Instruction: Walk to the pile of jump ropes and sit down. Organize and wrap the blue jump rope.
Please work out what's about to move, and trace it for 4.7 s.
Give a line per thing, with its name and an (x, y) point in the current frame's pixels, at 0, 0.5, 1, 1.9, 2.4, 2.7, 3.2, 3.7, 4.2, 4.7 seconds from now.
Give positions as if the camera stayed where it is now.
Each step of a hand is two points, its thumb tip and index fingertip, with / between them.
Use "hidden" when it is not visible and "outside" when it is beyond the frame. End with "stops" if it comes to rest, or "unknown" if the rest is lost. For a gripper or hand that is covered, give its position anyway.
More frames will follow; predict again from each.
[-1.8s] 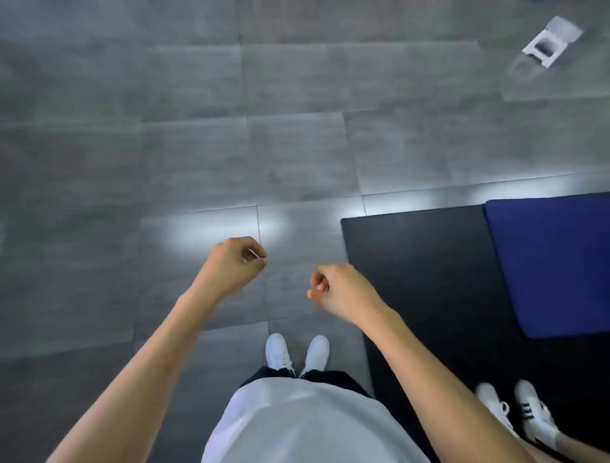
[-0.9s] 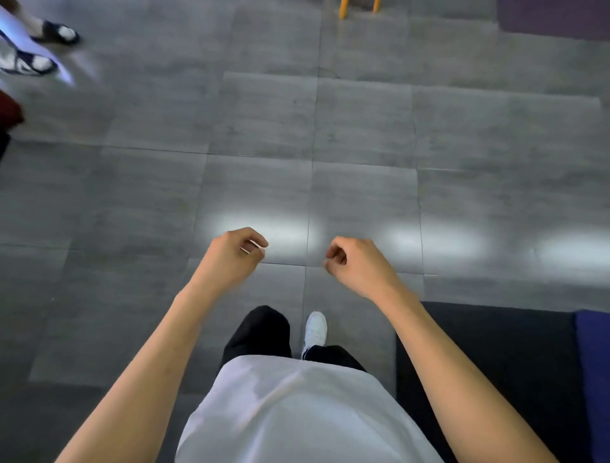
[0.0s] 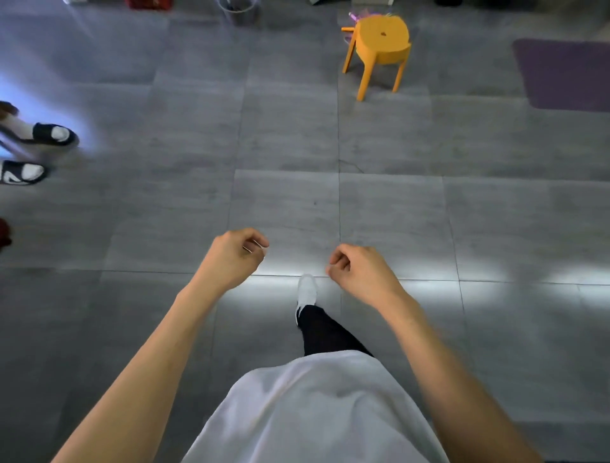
left hand: (261, 248)/(268, 248) (274, 93)/(281, 90) outside outside outside outside outside outside outside outside
right hand: (330, 268)/(331, 266) (320, 85)/(321, 83) outside outside outside outside outside outside outside (392, 7)/(392, 5)

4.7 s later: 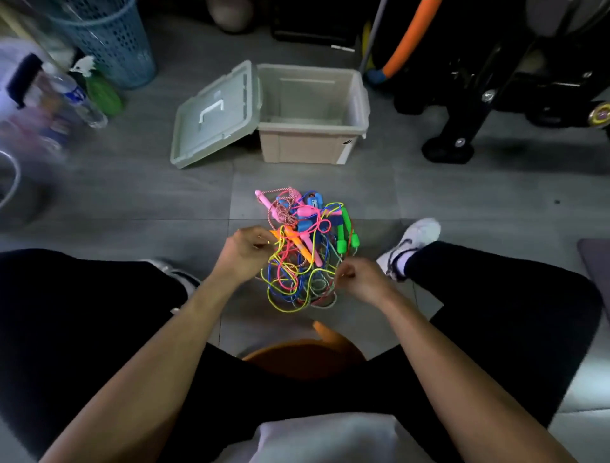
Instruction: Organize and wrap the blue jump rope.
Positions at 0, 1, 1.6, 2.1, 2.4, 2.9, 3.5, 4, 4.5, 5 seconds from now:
blue-handled jump rope with red cord: (313, 223) (301, 229) (313, 197) (332, 205) (332, 206) (321, 202) (288, 177) (259, 148) (295, 166) (267, 161)
left hand: (270, 251)/(277, 247) (255, 239)/(261, 232) (268, 209)/(275, 200) (302, 226)/(305, 206) (305, 222)/(300, 222) (308, 208)/(310, 200) (264, 191)/(264, 181) (243, 158)/(231, 137) (294, 178)/(295, 175) (256, 163)/(258, 162)
right hand: (336, 282)/(335, 281) (306, 231)/(304, 220) (312, 197)/(315, 191) (334, 200)/(341, 197) (339, 196)/(348, 194) (335, 192)/(335, 199) (329, 178)/(321, 187) (326, 175)/(326, 189) (316, 167)/(323, 179) (340, 146)/(339, 163)

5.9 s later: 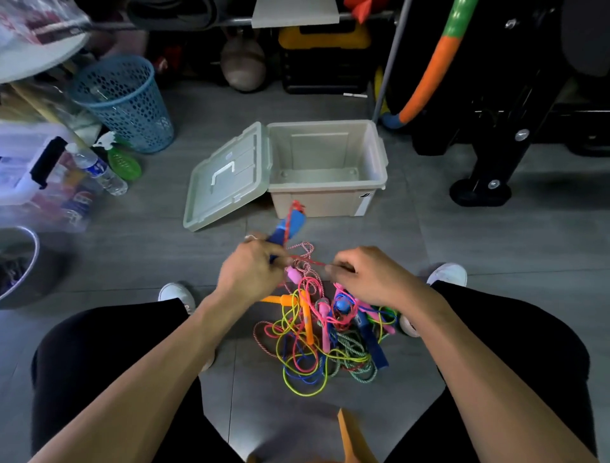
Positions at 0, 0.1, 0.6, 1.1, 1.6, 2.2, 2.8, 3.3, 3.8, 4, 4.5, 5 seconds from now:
blue-handled jump rope with red cord: (289, 235) (263, 234) (297, 227) (266, 236) (288, 234) (275, 228) (310, 239) (282, 240) (295, 219) (260, 223) (302, 246) (306, 231)
left hand: (286, 258)/(290, 260) (259, 250)/(262, 251) (310, 267)/(309, 244) (265, 249)/(260, 254) (294, 268)/(291, 263) (270, 240)/(274, 243) (315, 269)/(323, 265) (278, 255)/(280, 262) (298, 237)/(298, 244) (260, 227)/(264, 239) (303, 265)/(296, 268) (314, 270)/(315, 244)
right hand: (323, 266)/(338, 283) (336, 272)/(351, 290) (334, 260)/(337, 273) (348, 270)/(363, 288) (334, 251)/(343, 268) (352, 243)/(352, 255) (328, 255)/(333, 268) (346, 236)/(340, 253) (330, 255)/(337, 271) (346, 268)/(347, 280) (330, 269)/(337, 281) (325, 274)/(331, 289)

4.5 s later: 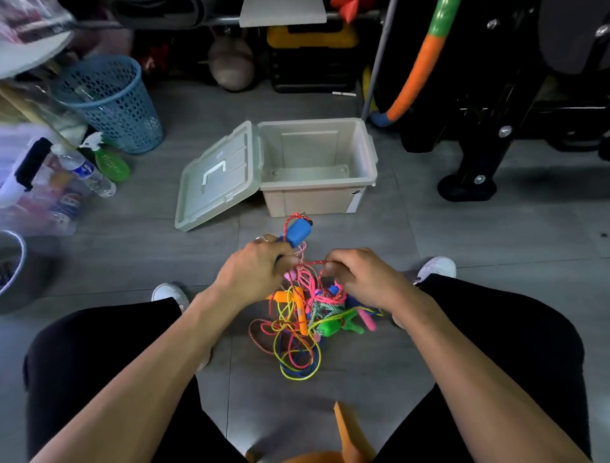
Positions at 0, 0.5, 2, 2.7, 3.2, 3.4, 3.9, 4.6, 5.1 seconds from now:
blue-handled jump rope with red cord: (296, 241) (300, 226) (312, 249) (278, 251) (279, 234) (281, 242) (278, 228) (263, 249) (298, 228)
green-handled jump rope: (335, 323) (335, 323) (335, 323) (335, 323) (335, 323) (335, 323) (335, 323) (335, 323) (330, 256)
pink jump rope with bright pink cord: (329, 294) (329, 294) (329, 294) (329, 294) (329, 294) (329, 294) (329, 294) (355, 268) (361, 317)
left hand: (298, 259)/(291, 263) (309, 264)/(309, 239) (309, 264)/(312, 269) (270, 259)/(277, 265) (275, 245)/(284, 249) (278, 249)/(284, 254) (273, 243)/(286, 245) (261, 258)/(268, 261) (295, 249)/(299, 253)
right hand: (324, 262)/(331, 275) (320, 268)/(325, 282) (342, 268)/(340, 267) (347, 254)/(351, 253) (353, 282)/(363, 271) (351, 266)/(363, 267) (323, 287)/(328, 273) (363, 237)/(369, 253) (302, 282)/(311, 250)

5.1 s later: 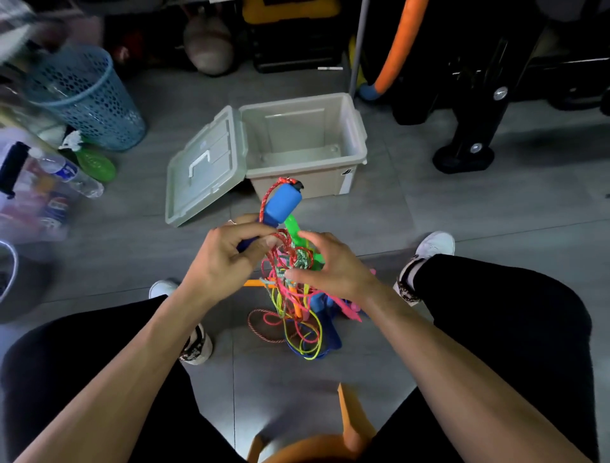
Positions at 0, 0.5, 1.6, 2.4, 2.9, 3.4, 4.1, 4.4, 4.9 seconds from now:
blue-handled jump rope with red cord: (276, 216) (261, 220) (270, 218) (223, 204) (293, 228) (281, 224) (286, 230) (262, 209) (244, 205)
green-handled jump rope: (301, 244) (310, 298) stops
left hand: (275, 238)/(280, 242) (249, 224)/(260, 226) (270, 229)/(277, 234) (216, 202)/(229, 206) (297, 251)/(298, 244) (295, 255)/(292, 234) (298, 265)/(296, 249) (266, 225)/(270, 225) (249, 216)/(255, 217)
right hand: (289, 271)/(298, 237) (327, 252)/(333, 260) (316, 273)/(312, 256) (312, 227)/(314, 247) (298, 243)/(311, 257) (307, 242)/(316, 257) (300, 249)/(309, 263) (304, 245)/(313, 256) (309, 250)/(311, 252)

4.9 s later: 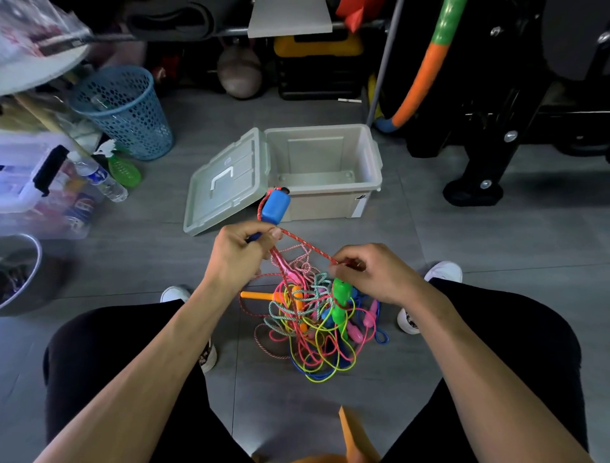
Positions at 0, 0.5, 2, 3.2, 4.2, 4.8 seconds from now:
blue-handled jump rope with red cord: (274, 220) (296, 244) (281, 247) (297, 248) (298, 260) (298, 267)
green-handled jump rope: (339, 300) (339, 300) (332, 262) (342, 272) (320, 301) (320, 301)
left hand: (277, 231)/(283, 232) (306, 268)/(301, 262) (280, 247)/(274, 262) (293, 260)/(295, 263) (293, 269)/(298, 281) (290, 275)/(294, 282)
right hand: (329, 267)/(329, 269) (333, 268)/(322, 264) (341, 272)/(379, 280) (320, 271)/(326, 271) (302, 274)/(304, 261) (353, 258)/(349, 262)

